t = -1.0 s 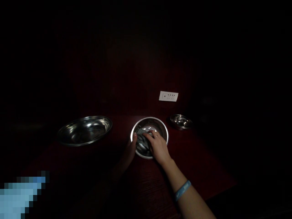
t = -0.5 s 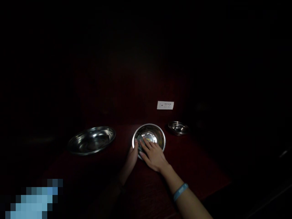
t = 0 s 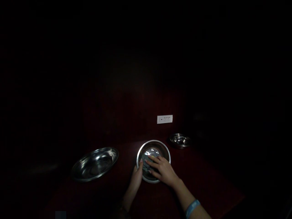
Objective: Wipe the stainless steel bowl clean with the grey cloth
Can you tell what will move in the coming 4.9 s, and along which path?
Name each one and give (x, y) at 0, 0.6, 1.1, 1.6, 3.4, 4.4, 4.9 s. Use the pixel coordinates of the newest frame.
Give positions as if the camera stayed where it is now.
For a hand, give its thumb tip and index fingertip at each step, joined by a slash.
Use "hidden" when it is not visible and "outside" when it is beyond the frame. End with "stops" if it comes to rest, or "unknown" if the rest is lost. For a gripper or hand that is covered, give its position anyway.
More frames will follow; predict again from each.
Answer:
round stainless steel bowl with colourful sticker: (153, 161) (155, 160) (153, 160) (150, 158) (143, 152) (147, 154) (152, 154)
grey cloth: (148, 162) (149, 161) (158, 156) (147, 172) (163, 163) (163, 156) hidden
left hand: (143, 159)/(145, 160) (143, 160)/(146, 160) (143, 159)/(146, 159) (139, 159)/(141, 158) (133, 159)/(134, 154) (137, 160)/(137, 157) (142, 157)/(141, 153)
right hand: (151, 172)/(146, 162) (155, 167)/(146, 160) (162, 158)/(157, 153) (149, 179)/(145, 168) (165, 161)/(163, 160) (162, 157)/(161, 157) unknown

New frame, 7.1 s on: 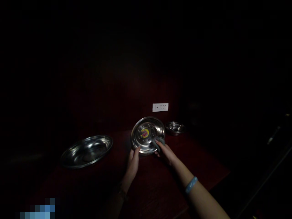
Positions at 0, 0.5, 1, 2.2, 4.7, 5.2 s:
round stainless steel bowl with colourful sticker: (148, 135) (148, 138) (152, 141) (152, 141) (153, 139) (148, 138)
grey cloth: (158, 144) (157, 146) (166, 140) (166, 139) (167, 138) (163, 140)
left hand: (139, 145)/(140, 142) (147, 150)/(147, 146) unknown
right hand: (157, 140)/(154, 143) (153, 146)/(154, 149) (162, 140)/(162, 142) (162, 139)/(162, 139) (162, 137)/(162, 140) (157, 140)/(157, 142)

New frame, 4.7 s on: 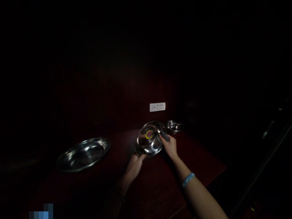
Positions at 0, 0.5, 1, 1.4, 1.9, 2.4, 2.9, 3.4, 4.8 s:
round stainless steel bowl with colourful sticker: (151, 138) (146, 138) (146, 142) (148, 143) (148, 145) (149, 145) (151, 145) hidden (143, 148)
grey cloth: (164, 136) (161, 138) (160, 140) (164, 138) (176, 131) (151, 138) (142, 147) (159, 140) (166, 139)
left hand: (145, 153)/(146, 147) (139, 145)/(138, 142) (139, 147)/(138, 145) (142, 149)/(140, 145) (142, 149)/(143, 148) unknown
right hand: (160, 135)/(160, 139) (155, 139)/(155, 140) (155, 143)/(156, 145) (159, 139)/(159, 141) (172, 131)/(171, 130) (156, 147)/(153, 135) (147, 152)/(141, 141) (159, 144)/(157, 137) (171, 139)/(166, 139)

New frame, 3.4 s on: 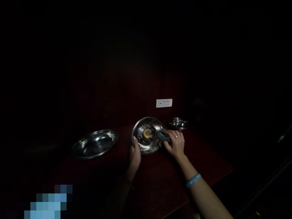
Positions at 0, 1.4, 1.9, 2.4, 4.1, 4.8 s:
round stainless steel bowl with colourful sticker: hidden (148, 144) (146, 158) (145, 158) (150, 160) (149, 159)
grey cloth: (164, 137) (172, 137) (176, 151) hidden (168, 159) (171, 157)
right hand: (164, 141)/(162, 134) (176, 138)/(171, 137) (184, 153)/(176, 150) unknown

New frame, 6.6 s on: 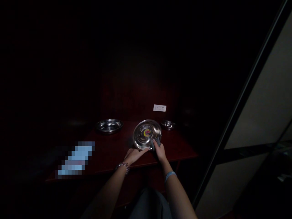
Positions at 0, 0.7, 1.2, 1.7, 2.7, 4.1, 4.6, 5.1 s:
grey cloth: (156, 143) (159, 139) (158, 139) (156, 140) (155, 142) (167, 135) (165, 135) (159, 135)
left hand: (146, 148)/(144, 144) (142, 144)/(142, 141) (141, 143)/(141, 139) (142, 144)/(142, 139) (143, 145)/(143, 141) (145, 137)/(148, 137) (144, 141)/(147, 144) (140, 141)/(142, 145)
right hand: (154, 141)/(151, 142) (157, 139)/(156, 137) unknown

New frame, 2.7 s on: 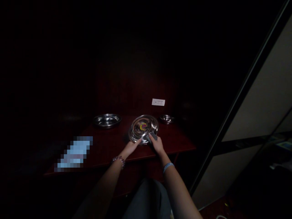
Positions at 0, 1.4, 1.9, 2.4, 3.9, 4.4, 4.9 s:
round stainless steel bowl with colourful sticker: (143, 129) (145, 123) (143, 126) (142, 127) (147, 127) stops
grey cloth: (153, 136) (165, 129) (163, 129) (157, 129) (156, 134) (156, 133) (158, 134)
left hand: (141, 139)/(141, 135) (143, 131)/(146, 131) (142, 134)/(146, 138) (138, 135)/(140, 139) (145, 137)/(145, 134) (142, 137)/(142, 133) (145, 135)/(144, 130)
right hand: (150, 134)/(149, 136) (168, 129)/(164, 126) (165, 128)/(161, 126) (158, 128)/(156, 128) (152, 133)/(151, 136) (152, 133)/(151, 132) (155, 131)/(153, 132)

